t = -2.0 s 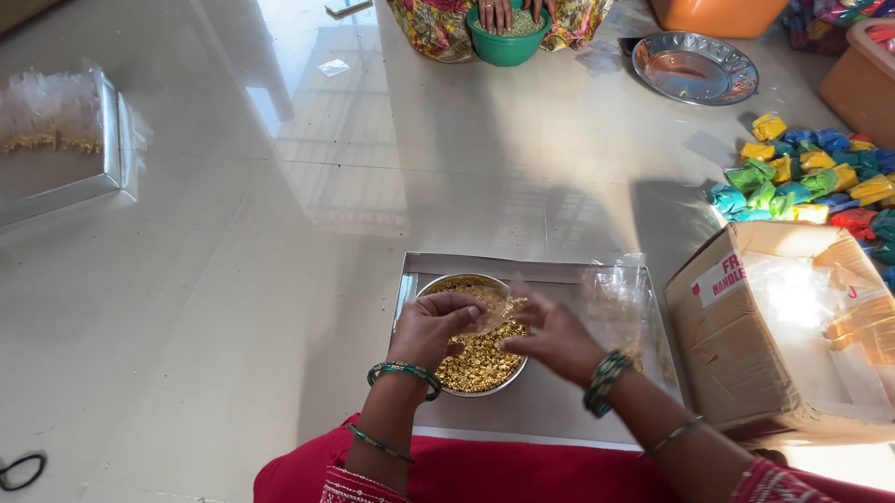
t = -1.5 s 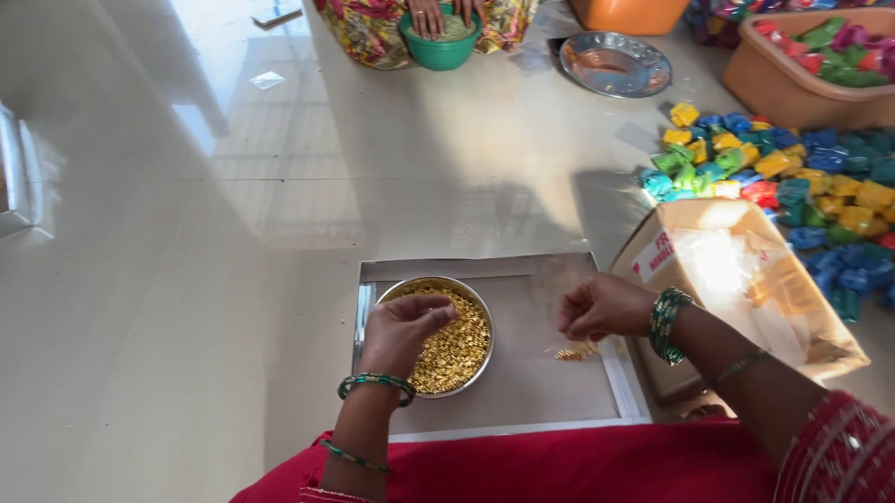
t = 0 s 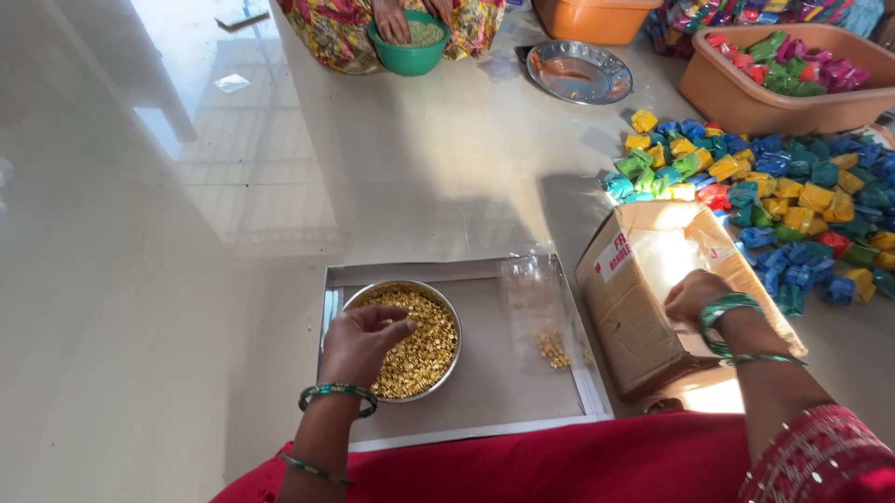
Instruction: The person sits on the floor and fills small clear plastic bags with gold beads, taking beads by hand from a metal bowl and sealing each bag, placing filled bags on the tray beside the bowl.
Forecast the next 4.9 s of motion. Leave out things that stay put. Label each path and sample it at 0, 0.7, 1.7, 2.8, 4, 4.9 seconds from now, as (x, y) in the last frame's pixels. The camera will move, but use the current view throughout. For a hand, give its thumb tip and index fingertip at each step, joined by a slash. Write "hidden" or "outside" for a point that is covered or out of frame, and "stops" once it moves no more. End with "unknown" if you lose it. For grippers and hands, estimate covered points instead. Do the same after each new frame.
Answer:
small clear plastic bag: hidden (465, 309) (387, 300) (393, 311) (537, 330) (539, 338)
left hand: (413, 324)/(405, 315) (460, 306)/(464, 310) (383, 300)/(372, 301) (395, 312)/(384, 312) (434, 334)/(436, 328) (422, 336)/(421, 328)
right hand: (671, 306)/(674, 304) (489, 295)/(467, 290) (404, 361)/(412, 344) (427, 279)/(416, 273) (569, 339)/(568, 339) (680, 290)/(704, 294)

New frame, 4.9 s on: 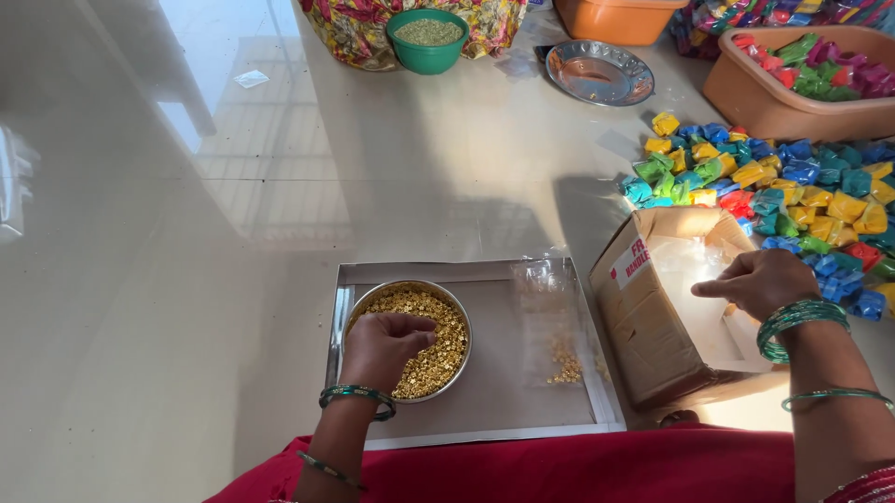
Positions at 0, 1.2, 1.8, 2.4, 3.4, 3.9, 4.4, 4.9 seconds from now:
small clear plastic bag: hidden (473, 329) (380, 290) (379, 297) (391, 322) (401, 330) (534, 357) (553, 357)
left hand: (432, 336)/(430, 327) (459, 329)/(455, 327) (389, 297)/(385, 301) (391, 307)/(384, 308) (410, 330)/(402, 322) (409, 309)/(411, 307) (477, 344)/(479, 339) (443, 345)/(439, 335)
right hand: (696, 292)/(720, 295) (498, 327)/(494, 327) (425, 356)/(427, 348) (436, 328)/(436, 324) (428, 296)/(429, 287) (473, 266)/(470, 266) (548, 348)/(544, 349) (579, 330)/(576, 318)

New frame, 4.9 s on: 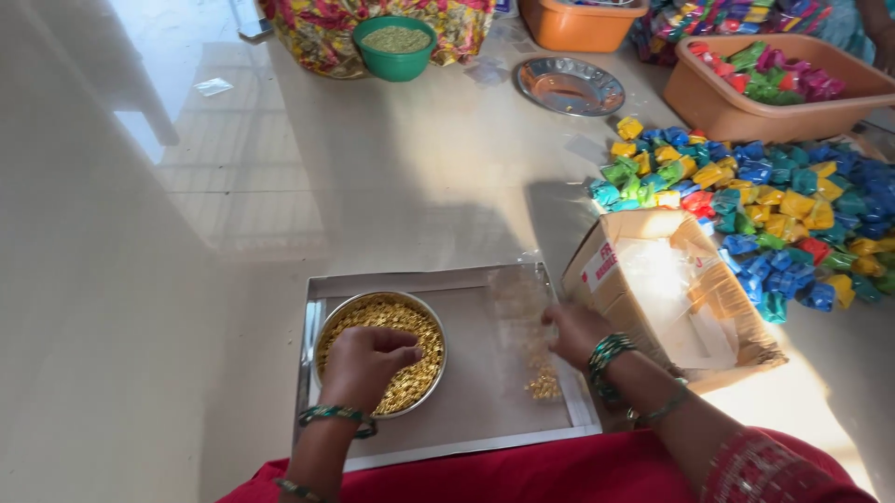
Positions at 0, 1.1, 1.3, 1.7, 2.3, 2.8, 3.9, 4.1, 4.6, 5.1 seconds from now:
small clear plastic bag: hidden (481, 343) (457, 363) (399, 341) (357, 316) (370, 323) (366, 331) (367, 331) (375, 341) (378, 336)
left hand: (421, 352)/(416, 342) (463, 321)/(473, 319) (466, 332)/(460, 333) (398, 318)/(396, 315) (354, 323)/(348, 321) (356, 328)/(351, 330) (371, 337)/(361, 338) stops
right hand: (557, 331)/(553, 320) (508, 314)/(496, 306) (495, 336)/(483, 324) (453, 333)/(445, 329) (410, 341)/(407, 331) (420, 305)/(415, 301) (395, 300)/(389, 298) (397, 308)/(392, 304) (409, 323)/(401, 319) (409, 321)/(406, 315)

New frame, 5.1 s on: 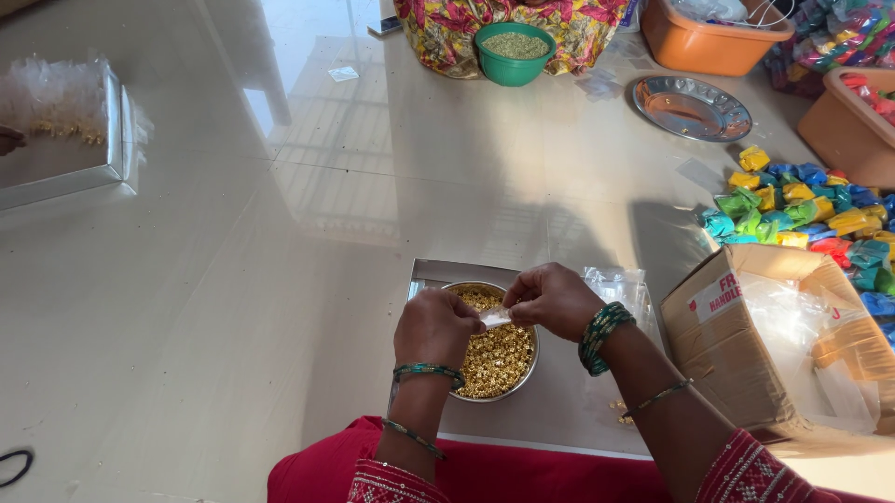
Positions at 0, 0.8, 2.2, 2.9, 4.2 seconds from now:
small clear plastic bag: (495, 319) (486, 319) (624, 382) (617, 379) (617, 379)
left hand: (482, 326)/(474, 319) (477, 311)/(473, 309) (529, 342)/(521, 326) (509, 337)/(500, 324) (456, 308)/(443, 319)
right hand: (512, 312)/(509, 307) (531, 293)/(523, 289) (669, 384)/(663, 381) (794, 327)/(802, 339) (477, 362)/(488, 354)

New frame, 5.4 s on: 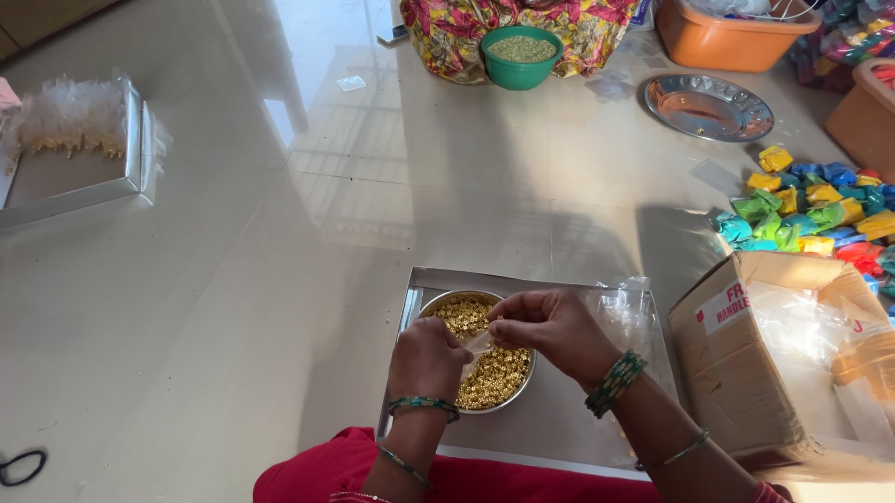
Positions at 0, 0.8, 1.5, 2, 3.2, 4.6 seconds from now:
small clear plastic bag: (475, 347) (476, 361) (477, 370) (484, 341) (633, 413) (614, 354)
left hand: (469, 352)/(454, 351) (479, 366)/(458, 356) (476, 363)/(459, 361) (465, 344)/(460, 342) (480, 353)/(470, 336) (484, 364)/(474, 346)
right hand: (500, 323)/(494, 317) (491, 324)/(483, 319) (489, 331)/(482, 326) (526, 320)/(520, 316) (648, 416)/(643, 413) (624, 381)/(618, 319)

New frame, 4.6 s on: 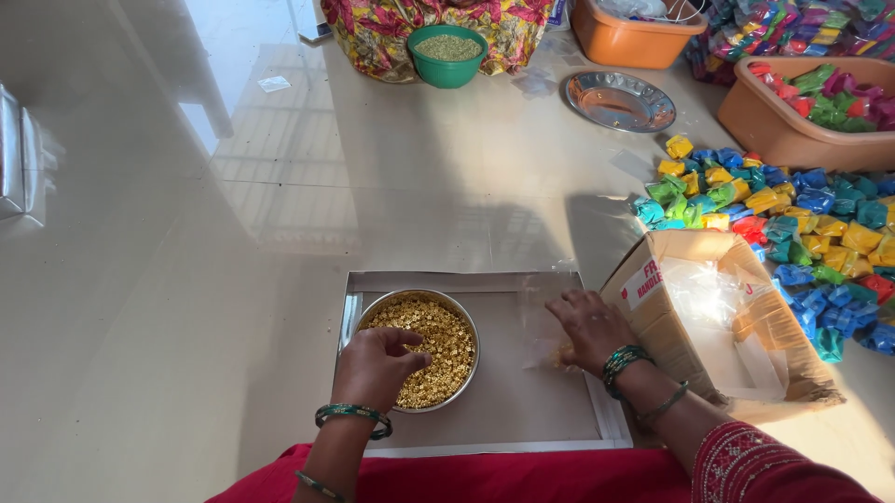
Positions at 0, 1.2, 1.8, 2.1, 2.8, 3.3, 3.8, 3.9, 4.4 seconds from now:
small clear plastic bag: hidden hidden (692, 297) (521, 342) (496, 345) (410, 298) (420, 317) (424, 319) (421, 332)
left hand: (429, 359)/(417, 342) (426, 357)/(417, 348) (436, 342)/(433, 335) (493, 326)/(501, 321) (473, 344)/(466, 341) (407, 326)/(400, 325) (398, 337)/(392, 335) (399, 340)/(391, 338) (408, 352)/(397, 351)
right hand: (564, 360)/(555, 302) (692, 344)/(700, 342) (704, 282)/(696, 279) (538, 324)/(521, 325) (526, 333)/(514, 326) (448, 365)/(452, 351) (446, 343)/(446, 339) (460, 323)/(458, 321) (441, 307)/(437, 301)

